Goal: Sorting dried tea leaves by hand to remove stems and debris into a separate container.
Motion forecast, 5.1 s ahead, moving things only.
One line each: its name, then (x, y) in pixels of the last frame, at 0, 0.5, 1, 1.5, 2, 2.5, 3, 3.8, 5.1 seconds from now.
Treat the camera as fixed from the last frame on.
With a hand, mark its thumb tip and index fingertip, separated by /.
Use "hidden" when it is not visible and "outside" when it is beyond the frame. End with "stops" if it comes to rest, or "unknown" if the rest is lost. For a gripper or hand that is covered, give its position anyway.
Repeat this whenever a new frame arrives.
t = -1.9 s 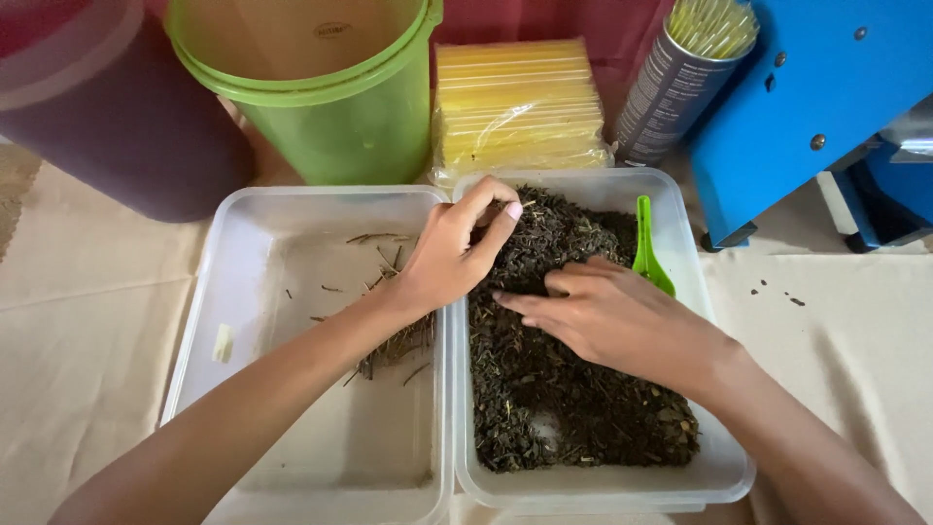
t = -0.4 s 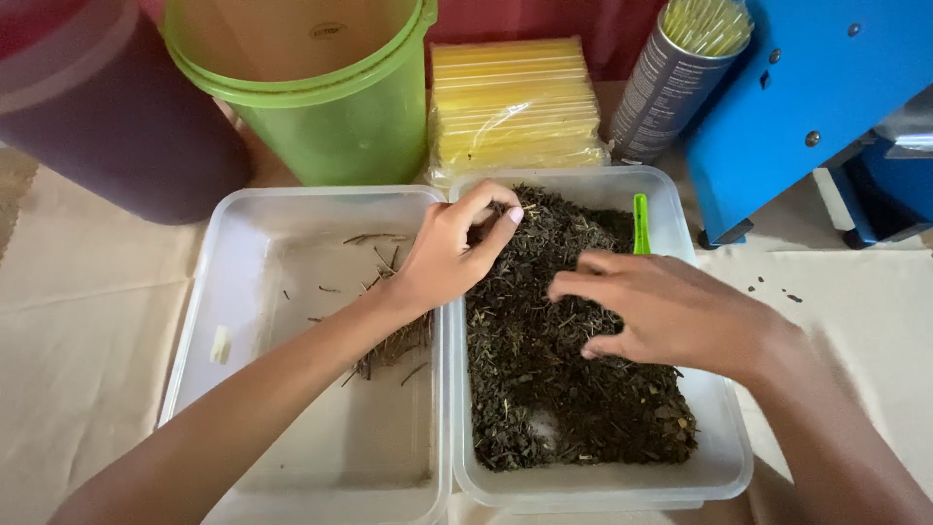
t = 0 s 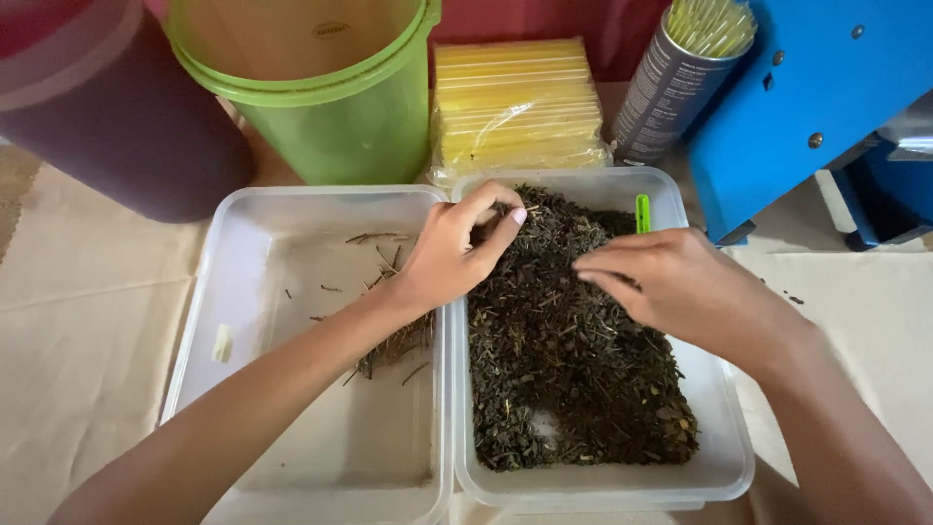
small bunch of tea stems: (522, 210) (522, 210) (523, 212) (541, 233) (545, 245) stops
left hand: (518, 214)/(525, 211) (520, 214)/(526, 213) (521, 218)/(528, 213) (537, 238)/(545, 230) (542, 253)/(549, 242) (541, 250)/(551, 242) (540, 246)/(550, 241) (540, 245)/(546, 240) (533, 255)/(545, 244)
right hand: (594, 283)/(573, 269) (568, 332)/(542, 299) (593, 279)/(579, 269) (582, 242)/(581, 233) (568, 246)/(568, 243) (561, 247)/(557, 246) (600, 268)/(589, 259) (578, 251)/(567, 234) (567, 253)/(550, 244)

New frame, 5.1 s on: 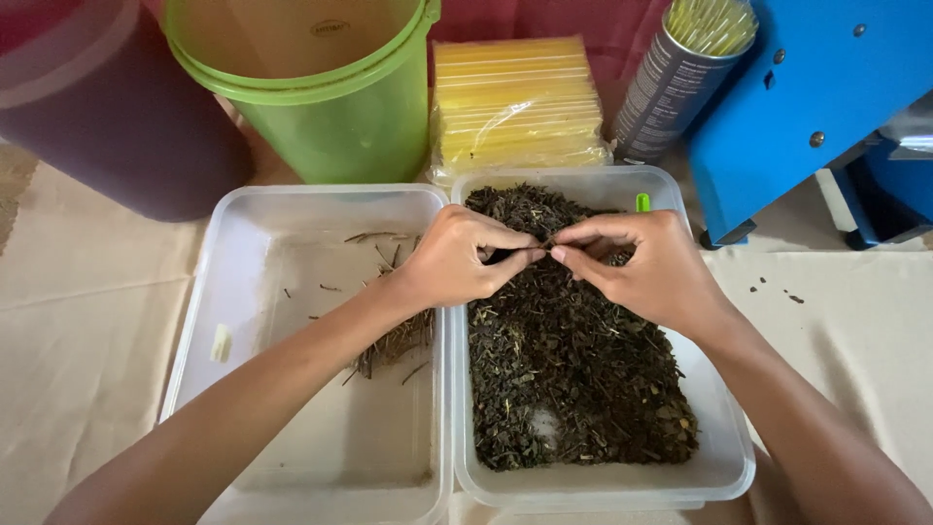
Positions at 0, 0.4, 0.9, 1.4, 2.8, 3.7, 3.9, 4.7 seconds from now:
small bunch of tea stems: (544, 246) (544, 246) (544, 246) (543, 247) (527, 205) (521, 198) (527, 213) (544, 240)
left hand: (533, 253)/(545, 242) (530, 251)/(545, 241) (534, 251)/(548, 243) (532, 259)/(544, 251) (518, 213)/(528, 213) (515, 211)/(516, 212) (523, 220)/(530, 220) (539, 244)/(543, 238)
right hand: (567, 251)/(550, 242) (567, 258)/(552, 248) (563, 259)/(542, 238) (559, 251)/(551, 252) (582, 264)/(563, 263) (576, 260)/(569, 254) (582, 251)/(579, 245) (598, 224)/(583, 208)

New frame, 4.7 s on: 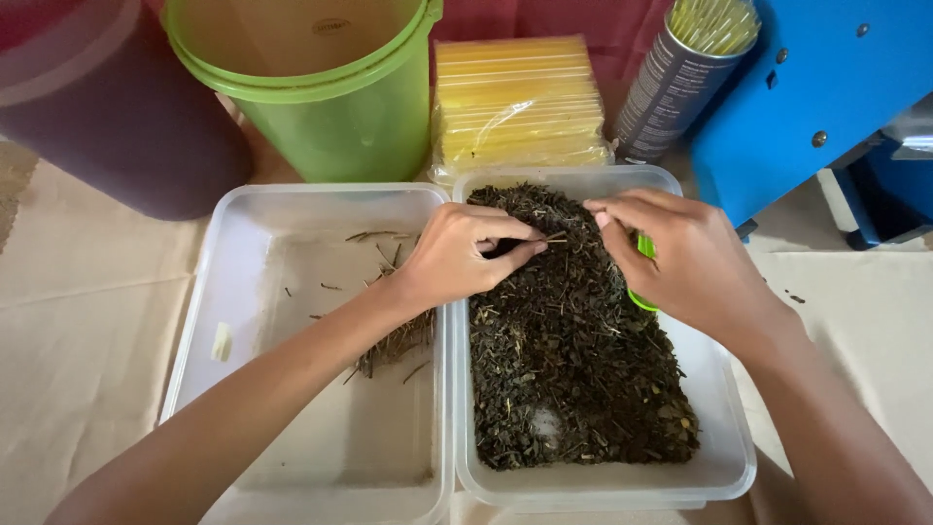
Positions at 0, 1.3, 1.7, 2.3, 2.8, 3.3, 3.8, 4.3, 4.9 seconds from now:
green plastic spoon: (644, 251) (644, 251) (644, 251) (644, 251) (644, 251) (644, 251) (644, 251) (645, 241) (644, 271)
left hand: (542, 243)/(546, 238) (537, 244)/(544, 237) (540, 245)/(548, 239) (539, 260)/(551, 254) (543, 264)/(544, 266) (539, 257)/(548, 252) (540, 241)/(542, 238) (540, 238)/(546, 232) (540, 248)/(543, 248)
right hand: (601, 223)/(586, 208) (582, 250)/(567, 220) (576, 245)/(566, 230) (564, 254)/(551, 241) (562, 262)/(543, 250) (577, 251)/(548, 220) (635, 230)/(642, 198) (644, 270)/(599, 211) (614, 254)/(630, 231)

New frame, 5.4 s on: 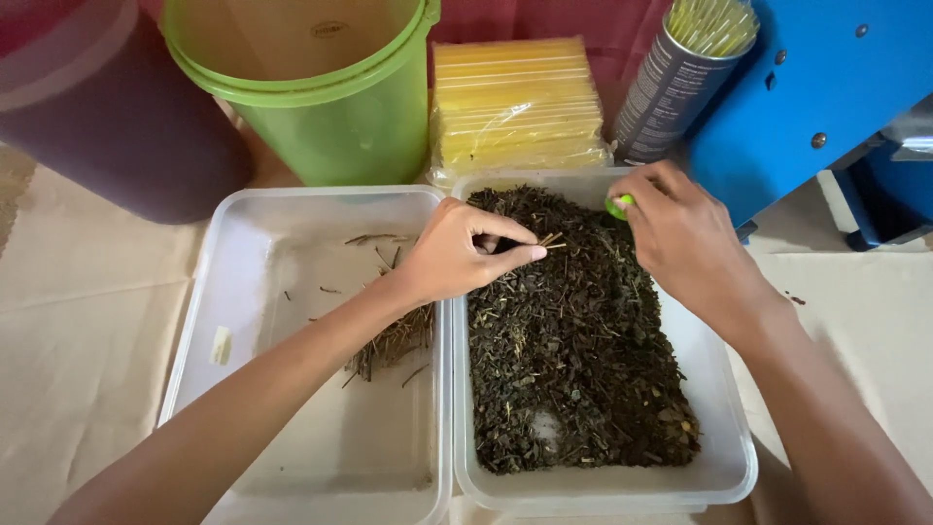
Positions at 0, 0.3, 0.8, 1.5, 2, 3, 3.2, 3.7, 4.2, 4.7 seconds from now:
green plastic spoon: (620, 204) (626, 203) (637, 211) (617, 220) (613, 224) (613, 224) (613, 224) (613, 224) (609, 222) (588, 219)
small bunch of tea stems: (548, 242) (549, 243) (549, 240) (545, 238) (539, 241) (464, 275) (424, 286) (376, 303) hidden hidden
left hand: (541, 251)/(542, 251) (541, 252)/(540, 249) (540, 249)/(540, 245) (535, 248)/(546, 241) (529, 251)/(537, 252) (454, 286)/(460, 281) (421, 293)/(429, 284) (362, 284)/(378, 282) (482, 275)/(479, 248) (541, 236)/(544, 237)
right hand: (633, 204)/(618, 199) (639, 193)/(623, 190) (643, 193)/(641, 160) (598, 229)/(602, 207) (591, 234)/(583, 181) (480, 282)/(477, 280) (438, 291)/(437, 291) (405, 292)/(420, 282) (596, 220)/(629, 233) (583, 205)/(576, 224)

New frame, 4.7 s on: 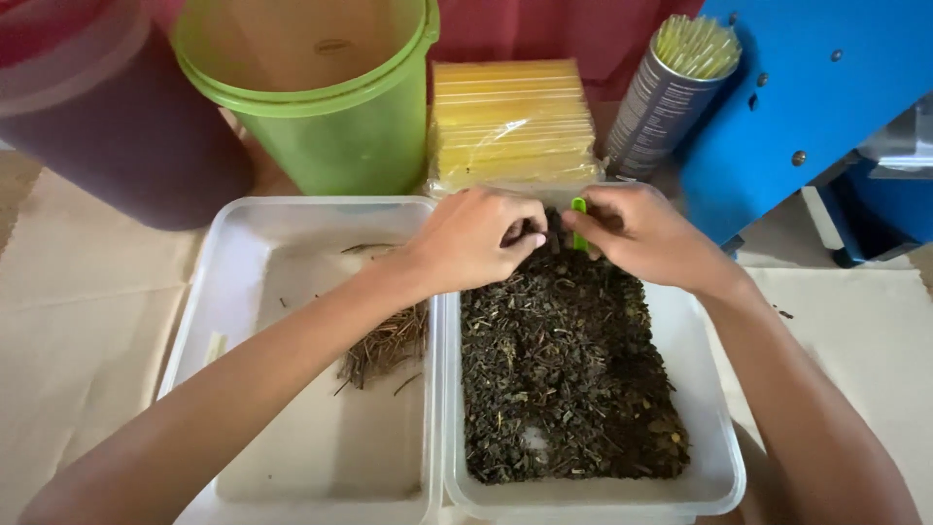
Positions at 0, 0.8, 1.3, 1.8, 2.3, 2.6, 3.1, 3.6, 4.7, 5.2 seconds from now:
green plastic spoon: (579, 229) (576, 206) (617, 252) (601, 308) (602, 248) (581, 257) (574, 226) (556, 418) (552, 294) (602, 246)
left hand: (533, 244)/(536, 246) (505, 197)/(481, 255) (479, 211)/(484, 247) (492, 189)/(483, 257) (490, 189)/(481, 258) (492, 188)/(481, 257) (501, 211)/(481, 273) (504, 210)/(486, 266) (495, 203)/(468, 266) (503, 213)/(499, 237)
right hand: (574, 215)/(568, 234) (563, 199)/(562, 201) (592, 225)/(620, 237) (565, 266)/(549, 245) (602, 184)/(595, 207) (574, 251)/(569, 247) (578, 220)/(576, 217) (566, 440)/(539, 457) (570, 328)/(537, 317) (607, 241)/(603, 212)

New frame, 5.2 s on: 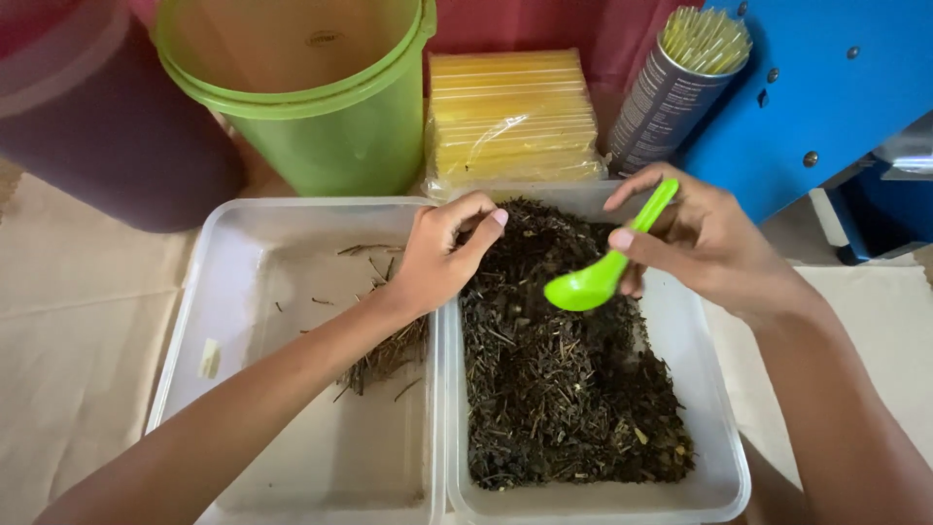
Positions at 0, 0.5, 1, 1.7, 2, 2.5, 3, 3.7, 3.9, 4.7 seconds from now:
green plastic spoon: (612, 258) (638, 234) (599, 204) stops
thin brown tea stem: hidden hidden hidden (550, 246) (545, 245) (517, 224) (530, 242) (537, 251) (514, 227) (482, 200)
left hand: (504, 215)/(500, 239) (507, 217)/(502, 242) (507, 218)/(498, 248) (524, 238)/(528, 223) (526, 244)/(535, 232) (513, 225)/(523, 222) (528, 248)/(532, 234) (530, 257)/(540, 248) (508, 235)/(520, 241) (487, 202)/(489, 219)
right hand: (612, 244)/(608, 213) (631, 216)/(626, 160) (576, 247)/(564, 225) (559, 258)/(554, 240) (557, 259)/(552, 238) (580, 290)/(572, 283) (585, 260)/(562, 237) (547, 272)/(536, 228) (546, 265)/(544, 199) (526, 256)/(508, 246)

